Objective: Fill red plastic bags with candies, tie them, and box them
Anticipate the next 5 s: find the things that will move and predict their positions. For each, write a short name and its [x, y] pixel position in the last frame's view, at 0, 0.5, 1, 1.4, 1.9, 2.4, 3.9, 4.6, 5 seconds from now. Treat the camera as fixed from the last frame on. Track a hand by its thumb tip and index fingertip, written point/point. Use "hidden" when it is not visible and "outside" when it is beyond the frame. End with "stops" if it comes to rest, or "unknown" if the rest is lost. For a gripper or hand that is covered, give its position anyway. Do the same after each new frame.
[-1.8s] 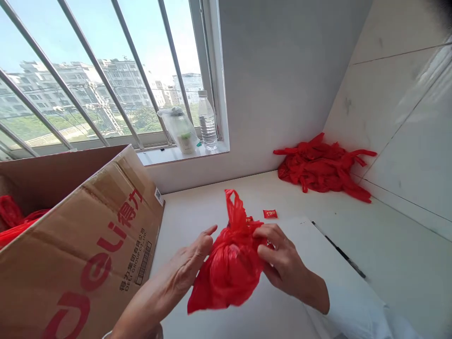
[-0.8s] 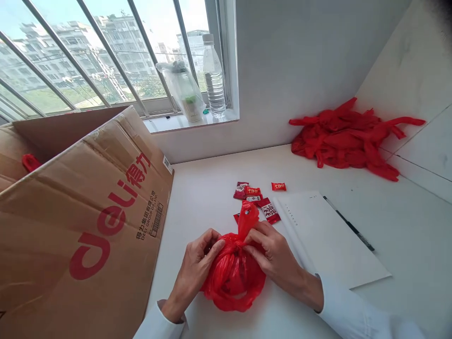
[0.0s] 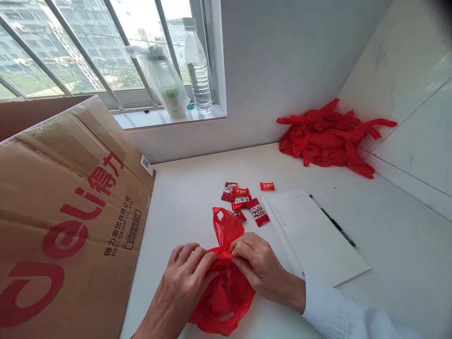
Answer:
red plastic bag with candies: [222, 287] [215, 273] [220, 291] [220, 271] [208, 270] [227, 296] [228, 301] [204, 281] [217, 271]
left hand: [212, 264]/[217, 259] [186, 247]/[187, 251] [216, 275]/[207, 284] [199, 273]/[189, 265] [132, 276]/[156, 280] [138, 277]/[124, 273] unknown
right hand: [235, 257]/[237, 265] [242, 251]/[249, 260] [226, 269]/[238, 276] [242, 245]/[247, 250] [256, 235]/[254, 230] [333, 241]/[298, 259] [266, 311]/[261, 270] [247, 261]/[231, 263] [238, 257]/[231, 228]

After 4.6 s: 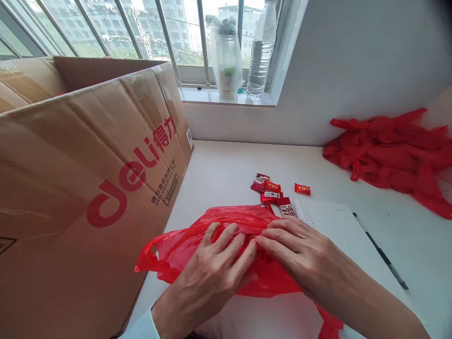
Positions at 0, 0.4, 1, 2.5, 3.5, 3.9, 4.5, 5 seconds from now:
red plastic bag with candies: [230, 250] [239, 247] [231, 249] [233, 239] [242, 244] [243, 250] [240, 244] [239, 242]
small red candy with yellow lettering: [302, 189] [302, 189] [302, 189] [302, 189] [300, 186] [298, 204] [251, 253] [251, 253]
red snack packet with black and white label: hidden [231, 246] [231, 246] [266, 292] [238, 261] stops
left hand: [251, 261]/[257, 245] [231, 253]/[217, 276] [217, 266]/[222, 231] [268, 314]/[264, 291] [241, 256]/[247, 241] [243, 265]/[245, 246] [231, 246]/[239, 241] [225, 240]/[233, 231]
right hand: [276, 248]/[259, 243] [259, 242]/[257, 213] [258, 263]/[246, 264] [281, 299]/[290, 302] [304, 187]/[300, 182] [293, 214]/[294, 200] [277, 244]/[268, 232] [268, 230]/[259, 216]

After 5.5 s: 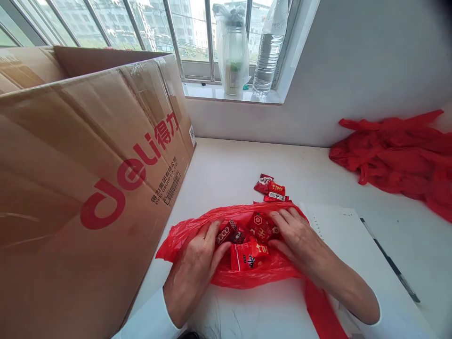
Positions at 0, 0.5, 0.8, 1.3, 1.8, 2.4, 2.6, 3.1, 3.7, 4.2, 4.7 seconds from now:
red plastic bag with candies: [240, 247] [243, 253] [242, 249] [241, 250] [238, 246] [239, 247] [239, 245] [240, 245] [250, 253] [252, 260] [254, 273]
left hand: [223, 242]/[228, 226] [220, 247]/[231, 243] [219, 243]/[230, 242] [222, 239]/[230, 230] [243, 259]/[248, 244] [241, 267]/[246, 246] [240, 258]/[241, 241] [245, 260]/[243, 250] [218, 249]/[230, 244] [191, 248]/[190, 227] [185, 231]/[171, 209]
right hand: [276, 236]/[265, 222] [272, 233]/[268, 234] [279, 226]/[273, 226] [273, 227]/[267, 222] [260, 249]/[251, 238] [263, 245]/[271, 250] [260, 243]/[268, 247] [266, 252]/[264, 250] [291, 292]/[304, 278] [306, 252]/[295, 241] [317, 285]/[280, 227]

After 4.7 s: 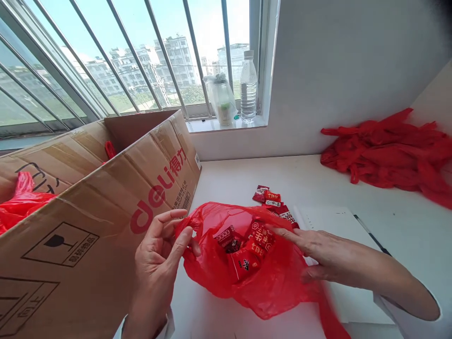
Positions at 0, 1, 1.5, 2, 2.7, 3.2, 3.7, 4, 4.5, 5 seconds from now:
red plastic bag with candies: [247, 259] [234, 252] [252, 259] [245, 221] [253, 225] [242, 225] [245, 226] [244, 234] [258, 238] [262, 235]
right hand: [307, 273]/[273, 227] [341, 196]/[318, 184] [273, 208]/[272, 200] [298, 178]/[302, 184] [264, 221]/[248, 201] [264, 183]/[265, 189] [264, 198]/[263, 201] [264, 218]/[263, 218] [253, 195]/[247, 201] [258, 215]/[267, 222]

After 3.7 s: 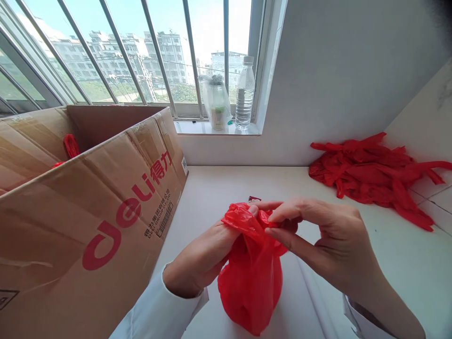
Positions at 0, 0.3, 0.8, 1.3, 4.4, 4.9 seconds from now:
red plastic bag with candies: [251, 268] [246, 275] [264, 281] [267, 273] hidden hidden
right hand: [272, 227]/[272, 233] [270, 253]/[270, 254] [256, 220]/[247, 226] [258, 243]/[270, 253] [316, 157]/[317, 152] [383, 169]/[390, 166]

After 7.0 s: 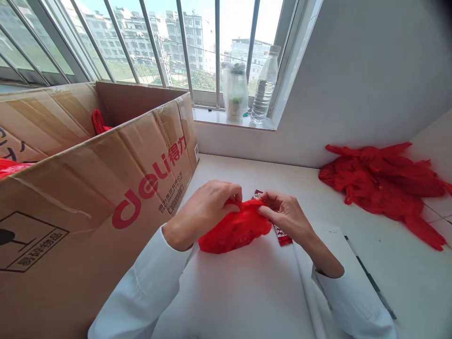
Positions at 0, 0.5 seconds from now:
left hand: [235, 206]/[238, 211] [237, 198]/[247, 209]

